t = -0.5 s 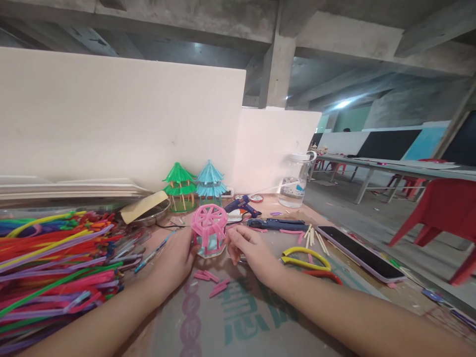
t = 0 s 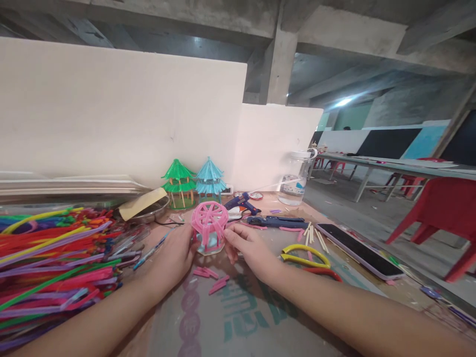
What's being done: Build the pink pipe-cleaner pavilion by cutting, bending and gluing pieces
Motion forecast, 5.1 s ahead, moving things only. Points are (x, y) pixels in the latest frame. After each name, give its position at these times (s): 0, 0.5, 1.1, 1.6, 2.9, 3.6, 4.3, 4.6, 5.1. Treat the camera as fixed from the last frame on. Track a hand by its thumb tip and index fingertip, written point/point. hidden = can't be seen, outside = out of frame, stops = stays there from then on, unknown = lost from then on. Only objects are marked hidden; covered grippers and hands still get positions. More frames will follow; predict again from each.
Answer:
right hand: (221, 229)/(228, 246) (217, 231)/(224, 243) (215, 236)/(222, 244) (224, 226)/(226, 245) (215, 237)/(223, 247) (230, 226)/(228, 228) (229, 238)/(213, 228) (228, 239)/(216, 222) (228, 240)/(214, 223)

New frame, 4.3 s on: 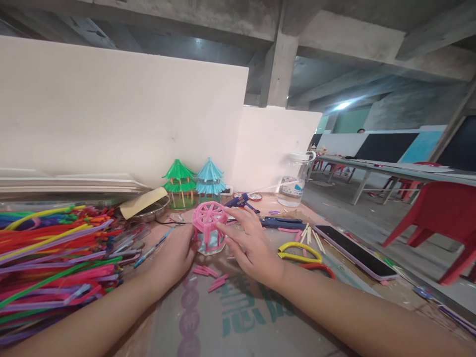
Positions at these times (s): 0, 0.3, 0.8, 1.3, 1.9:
right hand: (229, 237)/(214, 227) (228, 238)/(216, 222) (227, 239)/(215, 222) (226, 241)/(213, 224) (219, 246)/(215, 222)

